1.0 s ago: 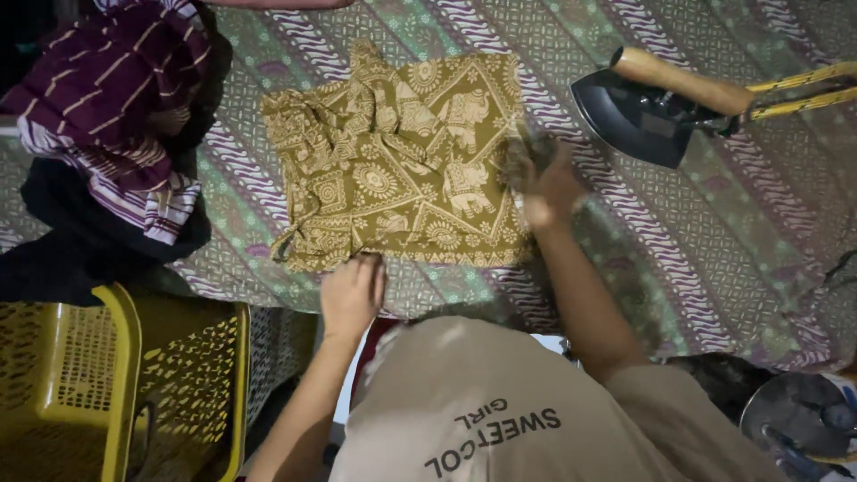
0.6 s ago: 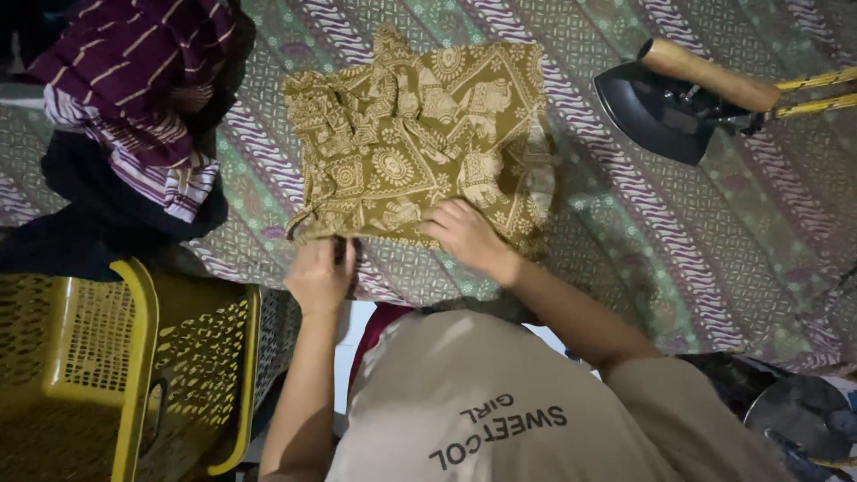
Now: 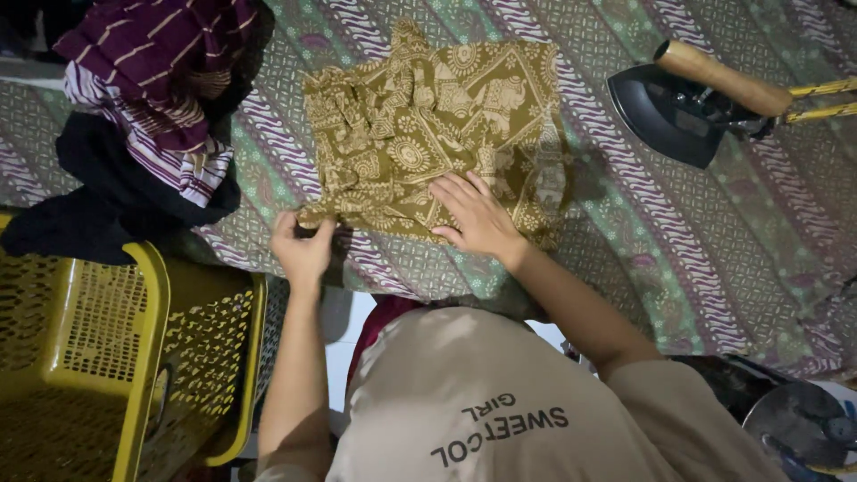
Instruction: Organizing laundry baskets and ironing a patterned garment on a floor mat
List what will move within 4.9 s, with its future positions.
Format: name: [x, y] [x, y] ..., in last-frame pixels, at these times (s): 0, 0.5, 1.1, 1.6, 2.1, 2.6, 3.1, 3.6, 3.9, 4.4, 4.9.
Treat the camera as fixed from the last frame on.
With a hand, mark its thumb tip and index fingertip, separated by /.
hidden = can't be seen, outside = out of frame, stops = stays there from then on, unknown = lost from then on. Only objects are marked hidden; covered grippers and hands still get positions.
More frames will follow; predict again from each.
mustard elephant-print garment: [434, 142] [434, 148] [430, 150] [422, 154] [417, 146] [413, 141] [409, 133] [417, 137] stops
black iron with wooden handle: [691, 106] [691, 106] [691, 106] [691, 106] [637, 124] [516, 140] [478, 144] [428, 185] [412, 201] [527, 199] [600, 152]
left hand: [332, 218]/[315, 220] [327, 207]/[303, 204] [324, 198]/[294, 191] [314, 211]/[292, 199] [307, 210]/[287, 199] [304, 211]/[284, 204] [296, 208]/[258, 194] [305, 223]/[275, 200] [291, 222]/[268, 197] [288, 218]/[270, 198] [290, 217]/[281, 199]
right hand: [433, 233]/[431, 186] [428, 239]/[427, 189] [452, 247]/[457, 191] [630, 123]/[692, 99] [617, 103]/[663, 89] [487, 189]/[512, 150] [451, 197]/[483, 150] [387, 233]/[430, 198] [359, 256]/[403, 216] [477, 249]/[515, 210] [561, 132]/[598, 152]

